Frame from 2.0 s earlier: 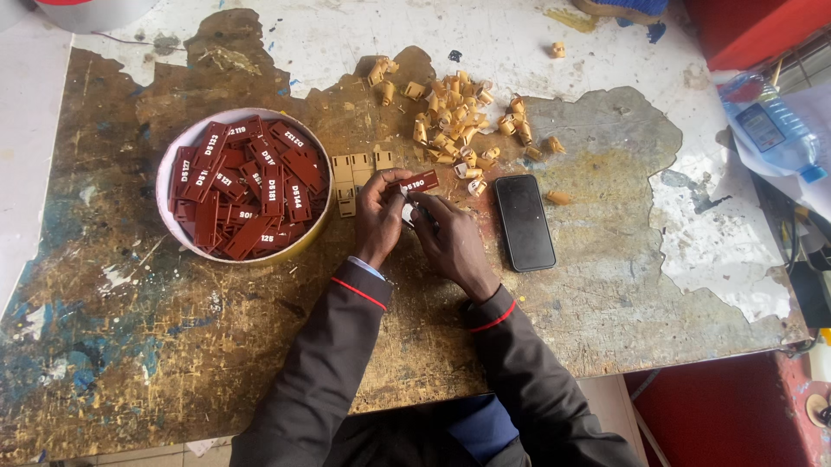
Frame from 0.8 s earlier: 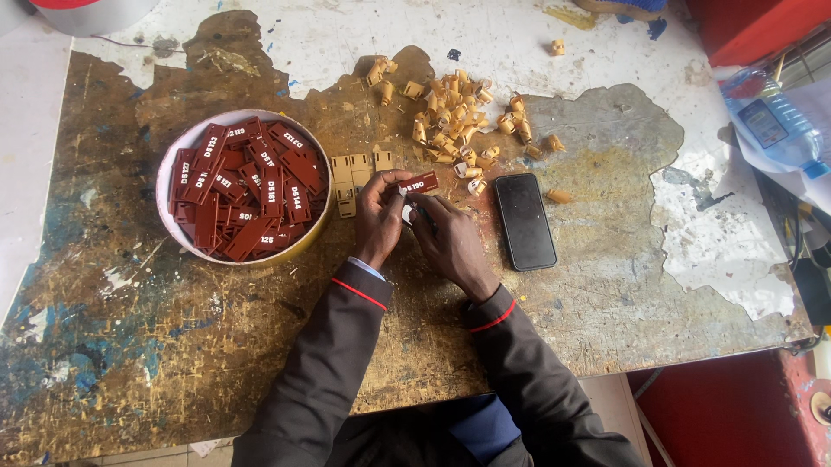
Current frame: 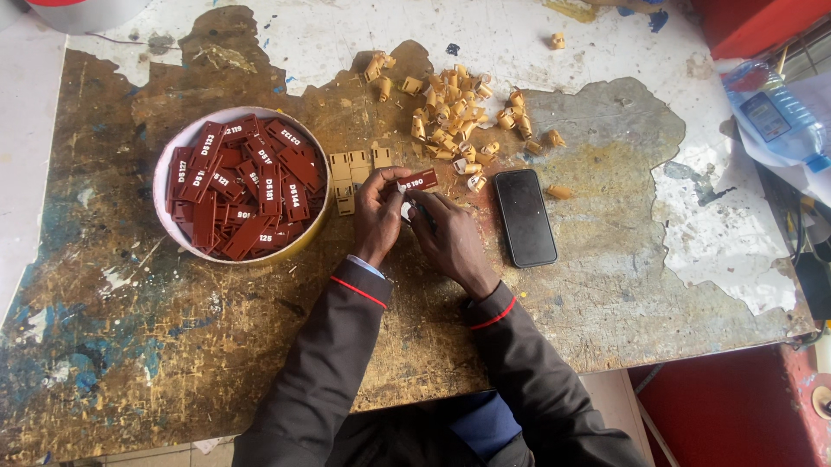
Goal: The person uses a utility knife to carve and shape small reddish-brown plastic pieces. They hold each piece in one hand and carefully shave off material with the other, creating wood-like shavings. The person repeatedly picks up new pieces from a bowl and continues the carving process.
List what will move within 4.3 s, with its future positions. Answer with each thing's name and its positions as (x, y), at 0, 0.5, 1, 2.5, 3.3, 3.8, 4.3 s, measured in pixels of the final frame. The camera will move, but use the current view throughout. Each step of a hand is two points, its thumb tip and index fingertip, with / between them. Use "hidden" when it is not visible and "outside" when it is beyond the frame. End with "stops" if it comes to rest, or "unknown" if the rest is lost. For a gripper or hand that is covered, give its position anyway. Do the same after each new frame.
green and red utility knife: (425, 215) (426, 216) (425, 216) (459, 206) (439, 247) stops
right hand: (411, 211)/(406, 196) (411, 212)/(407, 197) (411, 211)/(406, 197) (444, 193)/(443, 172) (426, 205)/(415, 194) stops

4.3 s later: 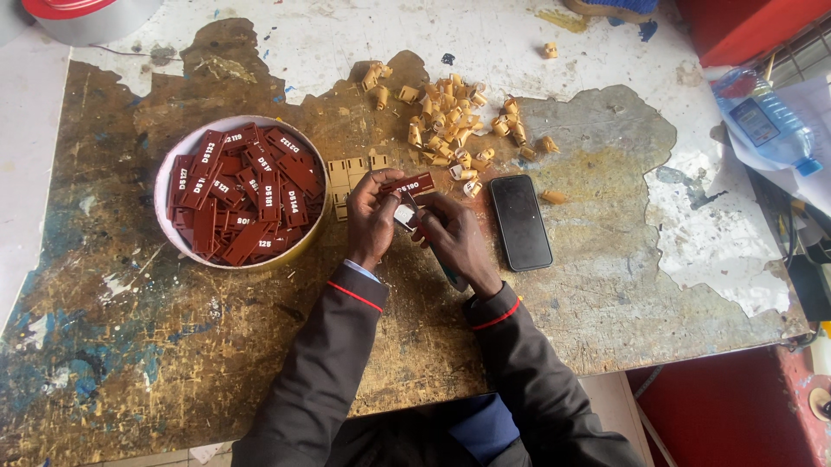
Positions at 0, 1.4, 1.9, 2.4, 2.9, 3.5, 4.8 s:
reddish-brown plastic tag marked DS 190: (408, 185) (408, 186) (409, 189) (408, 190) (410, 190) (410, 189) (388, 171)
green and red utility knife: (436, 249) (439, 231) (438, 233) (438, 233) (438, 233) (437, 232) (453, 234)
left hand: (396, 195)/(402, 176) (397, 192)/(401, 167) (399, 192)/(403, 169) (397, 193)/(401, 173) (397, 197)/(404, 178) (396, 195)/(402, 173) (398, 195)/(388, 157)
right hand: (422, 216)/(409, 205) (422, 214)/(410, 212) (424, 216)/(411, 210) (423, 216)/(410, 212) (422, 215)/(410, 214) (422, 215)/(411, 213) (439, 205)/(429, 199)

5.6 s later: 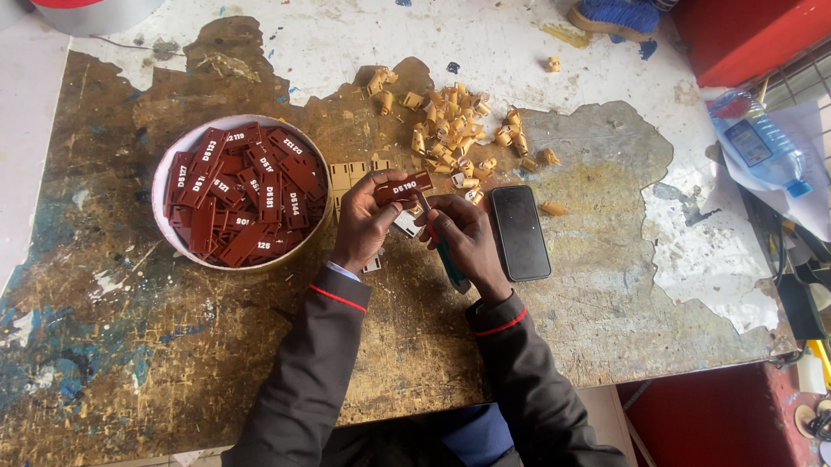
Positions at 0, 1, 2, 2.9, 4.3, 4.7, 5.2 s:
reddish-brown plastic tag marked DS 190: (404, 187) (401, 194) (405, 198) (402, 194) (394, 190) (392, 188) (348, 222)
left hand: (403, 202)/(404, 175) (405, 197)/(403, 180) (402, 202)/(402, 190) (404, 198)/(402, 182) (385, 177)/(391, 177) (398, 188)/(393, 178) (346, 170)/(366, 187)
right hand: (431, 214)/(423, 208) (426, 214)/(417, 212) (424, 217)/(413, 227) (426, 216)/(414, 214) (436, 210)/(424, 207) (441, 202)/(430, 200) (446, 199)/(437, 194)

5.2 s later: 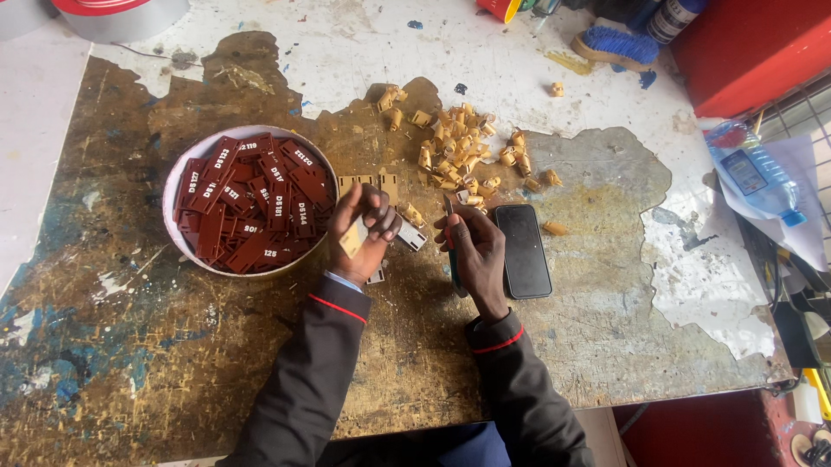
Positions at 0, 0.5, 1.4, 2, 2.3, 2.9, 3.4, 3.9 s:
reddish-brown plastic tag marked DS 190: (355, 235) (387, 224) (419, 219) (386, 225) (392, 226) (417, 215) stops
green and red utility knife: (454, 257) (442, 272) (445, 247) (471, 238) (448, 216) (459, 210) (447, 249) (445, 255)
left hand: (356, 184)/(374, 202) (381, 193)/(396, 202) (396, 196)/(422, 186) (380, 197)/(383, 169) (387, 197)/(386, 168) (408, 195)/(409, 192) (414, 203)/(423, 197) (424, 217)/(436, 212)
right hand: (452, 216)/(442, 211) (426, 231)/(423, 219) (433, 234)/(434, 230) (456, 221)/(466, 195) (435, 224)/(443, 201) (456, 201)/(457, 182) (437, 217)/(431, 215) (438, 213)/(427, 224)

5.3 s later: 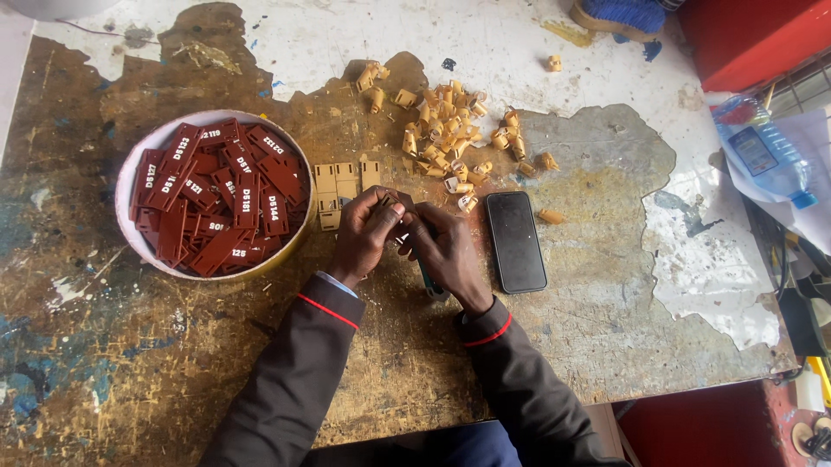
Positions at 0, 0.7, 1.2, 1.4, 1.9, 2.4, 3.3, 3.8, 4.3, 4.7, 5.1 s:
reddish-brown plastic tag marked DS 190: (397, 214) (392, 209) (397, 194) (397, 189) (393, 182) (397, 180) (390, 174) (390, 178) (393, 178) (396, 181) (397, 191)
green and red utility knife: (426, 262) (421, 257) (424, 250) (420, 242) (411, 234) (413, 229) (419, 236) (421, 236) (421, 242) (426, 232) (433, 230)
left hand: (408, 206)/(411, 208) (401, 206)/(407, 202) (408, 191)/(416, 195) (396, 181)/(408, 187) (390, 169)/(400, 179) (390, 167)/(403, 175) (399, 170)/(405, 182) (394, 176)/(409, 176) (399, 176)/(404, 187) (398, 179)/(413, 165) (385, 170)/(411, 162)
right hand: (406, 216)/(396, 223) (409, 215)/(399, 225) (416, 201)/(407, 212) (409, 190)/(402, 202) (408, 179)/(399, 184) (408, 179)/(400, 184) (410, 183)/(401, 193) (406, 188)/(402, 198) (402, 194)/(406, 210) (405, 199)/(395, 190) (412, 193)/(413, 204)

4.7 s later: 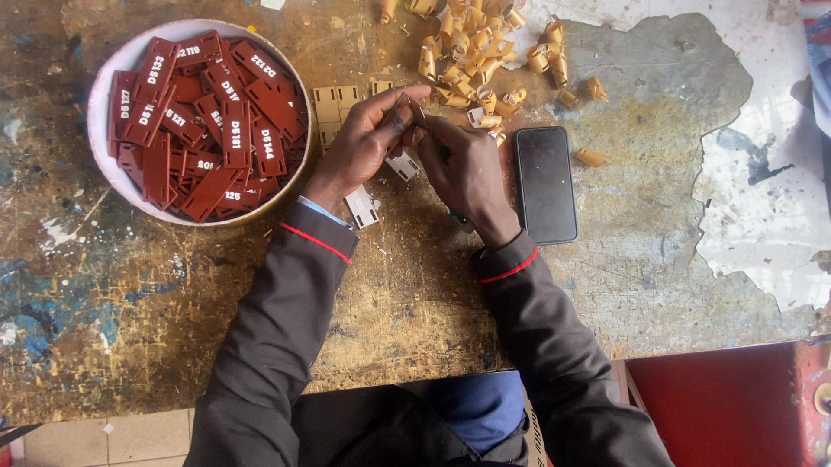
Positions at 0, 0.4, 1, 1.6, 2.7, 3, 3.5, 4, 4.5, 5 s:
reddish-brown plastic tag marked DS 190: (412, 112) (412, 124) (402, 146) (413, 132) (389, 106) (388, 103) (399, 116) (392, 77) (282, 69) (261, 79)
green and red utility knife: (445, 175) (453, 173) (455, 175) (461, 188) (485, 193) (487, 199) (487, 195) (482, 194) (476, 200) (479, 207)
tan strip of backing paper: hidden hidden (401, 154) (411, 150) (426, 138) stops
left hand: (413, 109)/(432, 92) (398, 98)/(430, 88) (409, 119)/(442, 107) (412, 114)/(435, 96) (387, 88)/(400, 63) (383, 83)/(397, 61) (391, 89)/(390, 76) (365, 73)/(365, 61) (263, 86)/(327, 23) (377, 89)/(278, 41)
right hand: (421, 135)/(409, 123) (430, 127)/(430, 141) (426, 128)/(451, 149) (425, 137)/(452, 159) (460, 115)/(493, 136) (450, 119)/(474, 126) (455, 124)/(468, 102) (447, 132)/(455, 107) (440, 134)/(453, 112) (437, 137)/(451, 116)

